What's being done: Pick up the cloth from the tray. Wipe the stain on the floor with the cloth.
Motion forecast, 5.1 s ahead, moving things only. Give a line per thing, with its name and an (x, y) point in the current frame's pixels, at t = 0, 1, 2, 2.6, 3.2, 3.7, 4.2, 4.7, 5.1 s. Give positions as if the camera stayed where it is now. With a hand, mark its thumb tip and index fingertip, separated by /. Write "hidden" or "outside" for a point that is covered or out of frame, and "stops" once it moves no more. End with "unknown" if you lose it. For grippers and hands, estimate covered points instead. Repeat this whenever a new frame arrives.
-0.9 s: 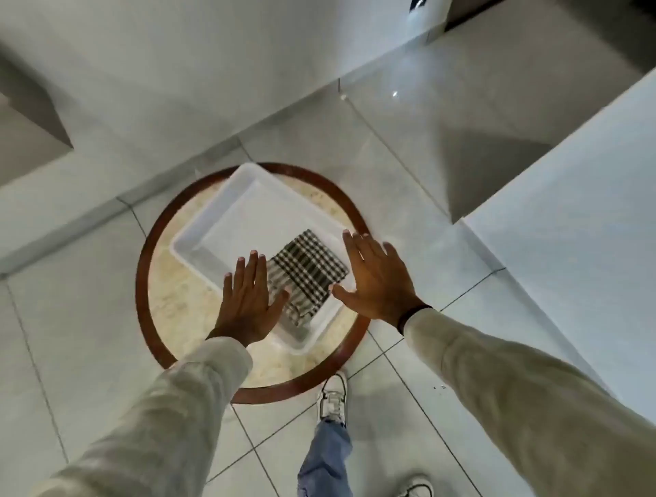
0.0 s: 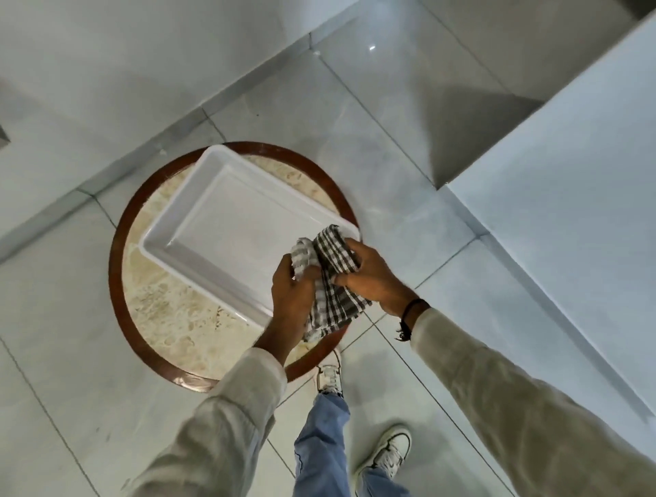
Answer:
black and white checkered cloth: (329, 282) (477, 414) (439, 359) (425, 348) (456, 346) (454, 339) (461, 332) (460, 363) (428, 341)
left hand: (314, 269)/(314, 257) (429, 363)/(433, 342) (398, 317)/(399, 299) stops
right hand: (334, 282)/(337, 244) (485, 412)/(482, 419) (422, 357)/(440, 351) (411, 357)/(422, 343) (444, 347)/(457, 338) (443, 338)/(455, 329) (450, 329)/(462, 322) (449, 365)/(460, 357) (417, 346)/(426, 333)

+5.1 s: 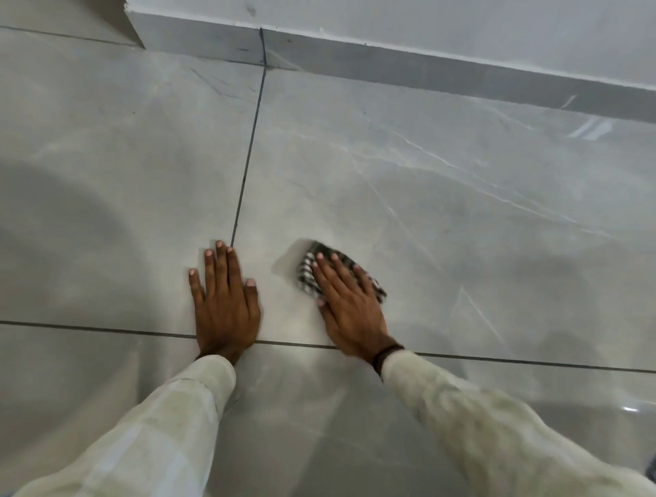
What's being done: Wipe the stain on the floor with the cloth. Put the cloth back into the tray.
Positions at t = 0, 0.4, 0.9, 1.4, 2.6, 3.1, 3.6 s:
black and white checkered cloth: (335, 273) (418, 217) (319, 292) (361, 293) (386, 296) hidden hidden
left hand: (246, 282)/(222, 250) (245, 282)/(223, 250) (243, 283)/(223, 251) (247, 284)/(226, 255) (360, 288)/(341, 280) unknown
right hand: (321, 299)/(316, 263) (402, 230)/(409, 199) (320, 317)/(298, 288) (338, 314)/(337, 283) (413, 244)/(407, 252) unknown

